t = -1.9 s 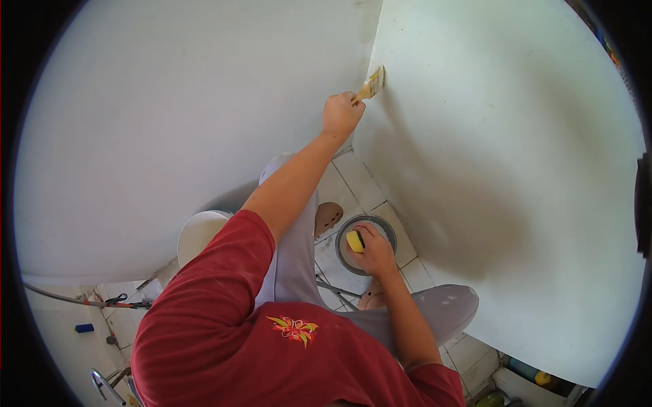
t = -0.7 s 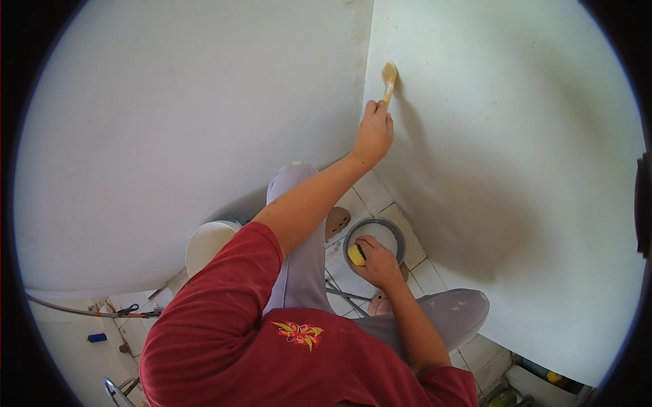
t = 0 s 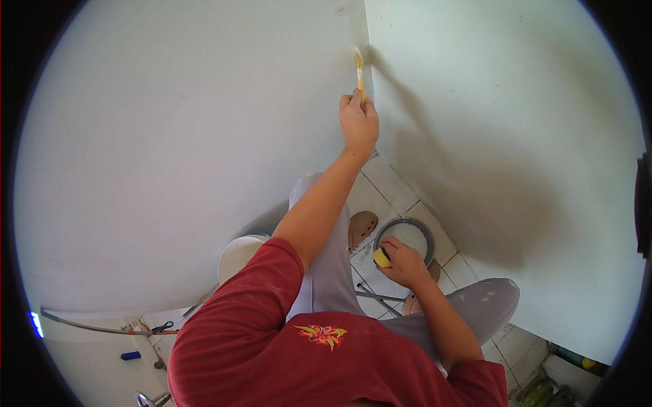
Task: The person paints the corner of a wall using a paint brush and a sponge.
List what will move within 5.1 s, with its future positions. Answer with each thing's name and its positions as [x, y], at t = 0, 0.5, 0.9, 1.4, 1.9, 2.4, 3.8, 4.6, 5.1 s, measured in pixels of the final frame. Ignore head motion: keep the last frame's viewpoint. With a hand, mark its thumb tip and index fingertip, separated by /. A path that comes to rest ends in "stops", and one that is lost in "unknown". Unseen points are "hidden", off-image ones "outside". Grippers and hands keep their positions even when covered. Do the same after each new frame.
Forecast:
wooden-handled paint brush: [360, 71] [372, 64] [401, 117] [358, 84] [379, 89] [397, 133] [372, 110] [377, 92] [372, 113]
left hand: [368, 100]/[364, 93] [379, 87]/[376, 84] [379, 128]/[385, 127] [356, 99]/[354, 101] [378, 111]/[375, 106] [379, 144]/[382, 135] [371, 131]/[369, 124] [379, 107]/[379, 113] [365, 128]/[368, 123]

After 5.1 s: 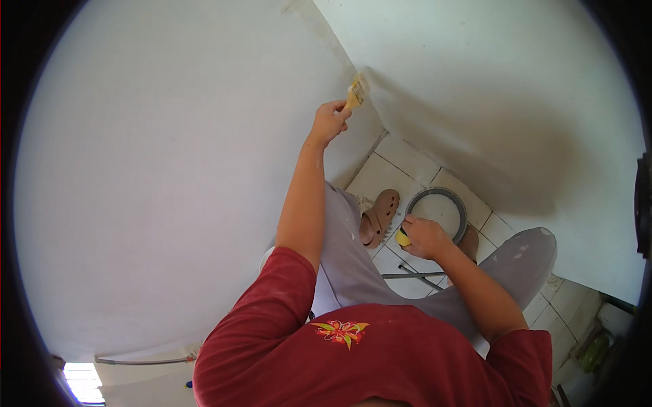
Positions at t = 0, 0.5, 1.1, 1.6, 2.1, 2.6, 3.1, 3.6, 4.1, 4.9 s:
wooden-handled paint brush: [354, 96] [356, 82] [385, 104] [339, 77] [354, 74] [363, 84] [338, 62] [385, 83] [353, 103] [367, 97]
left hand: [352, 112]/[355, 107] [367, 94]/[362, 99] [369, 121]/[374, 114] [348, 95]/[348, 97] [365, 91]/[367, 94] [354, 113]/[359, 100] [345, 82]/[341, 75] [368, 106]/[372, 92] [355, 116]/[353, 122] [364, 112]/[362, 109]

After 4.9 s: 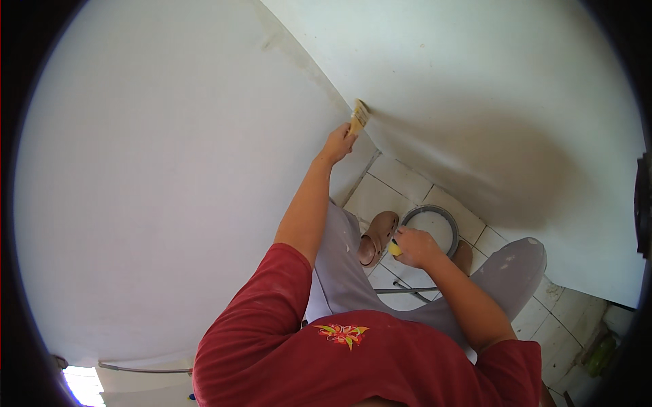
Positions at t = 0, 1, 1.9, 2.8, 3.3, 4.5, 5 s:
wooden-handled paint brush: [358, 119] [351, 111] [319, 102] [385, 165] [388, 152] [374, 172] [370, 174]
round yellow and green sponge: [395, 248] [394, 255] [397, 253] [398, 252] [408, 238] hidden hidden
left hand: [354, 134]/[353, 131] [349, 126]/[349, 123] [325, 120]/[324, 114] [371, 161]/[370, 163] [375, 155]/[381, 156] [363, 174]/[358, 177] [355, 176]/[355, 177]
right hand: [398, 257]/[401, 244] [397, 262]/[399, 251] [400, 262]/[403, 249] [400, 260]/[403, 249] [409, 247]/[410, 228] unknown

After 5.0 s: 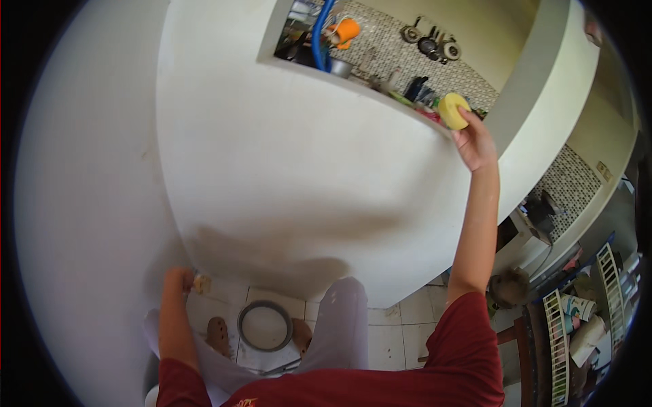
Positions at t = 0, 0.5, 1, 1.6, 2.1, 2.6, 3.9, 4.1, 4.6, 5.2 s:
wooden-handled paint brush: [200, 284] [202, 284] [203, 282] [205, 282] [206, 284] [227, 293] [351, 325] [339, 324] [269, 332] [234, 329]
round yellow and green sponge: [454, 111] [455, 107] [448, 106] [362, 287] stops
left hand: [188, 287]/[187, 289] [190, 287]/[187, 291] [187, 287]/[187, 287] [195, 282]/[192, 286] [198, 283]/[196, 289] [244, 267]/[239, 280] [184, 216]/[220, 222] [185, 216]/[218, 221] [188, 212]/[222, 219] [182, 204]/[218, 208]
right hand: [465, 108]/[456, 104] [453, 100]/[451, 94] [440, 109]/[439, 96] [346, 310]/[341, 293] [311, 306]/[312, 294] [241, 280]/[236, 280] [357, 341]/[371, 328] [355, 336]/[365, 323] [286, 332]/[286, 330] [266, 342]/[255, 337]

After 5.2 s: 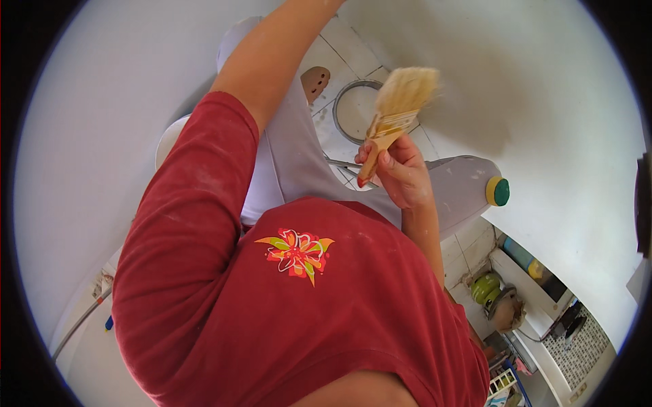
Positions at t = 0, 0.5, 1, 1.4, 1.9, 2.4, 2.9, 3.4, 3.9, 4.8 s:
wooden-handled paint brush: [393, 119] [252, 95] [259, 74] [421, 56] [351, 82] [335, 93] stops
round yellow and green sponge: [497, 191] [497, 191] [497, 191] [497, 191] [497, 191] [497, 191] [501, 189] [365, 29] [419, 27] [375, 28]
right hand: [383, 150]/[372, 131] [282, 111]/[295, 83] [301, 113]/[323, 77] [409, 89]/[410, 75] [337, 105]/[338, 109] [361, 101]/[373, 99] [492, 178]/[516, 177] [344, 37]/[373, 26] [462, 24]/[443, 28] [366, 35]/[396, 22]

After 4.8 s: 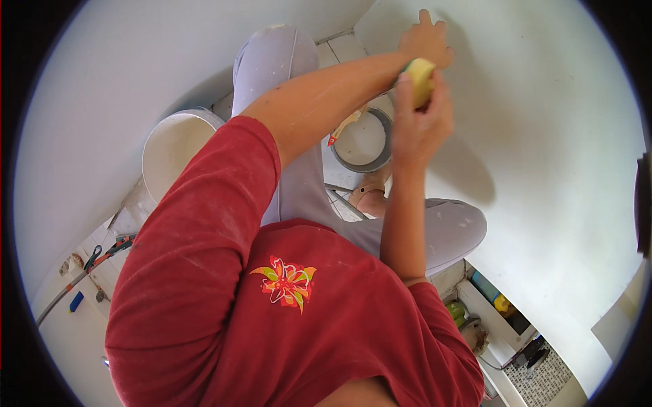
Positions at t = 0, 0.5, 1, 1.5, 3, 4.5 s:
round yellow and green sponge: [418, 81] [421, 67] [423, 135] [410, 142] stops
left hand: [451, 53]/[438, 38] [444, 53]/[438, 37] [437, 46]/[430, 30] [442, 42]/[432, 27] [434, 42]/[430, 29] [429, 55]/[429, 42]
right hand: [402, 80]/[432, 73] [409, 71]/[427, 65] [413, 142]/[429, 114] [406, 144]/[400, 141] [422, 133]/[419, 128] [413, 142]/[426, 131]

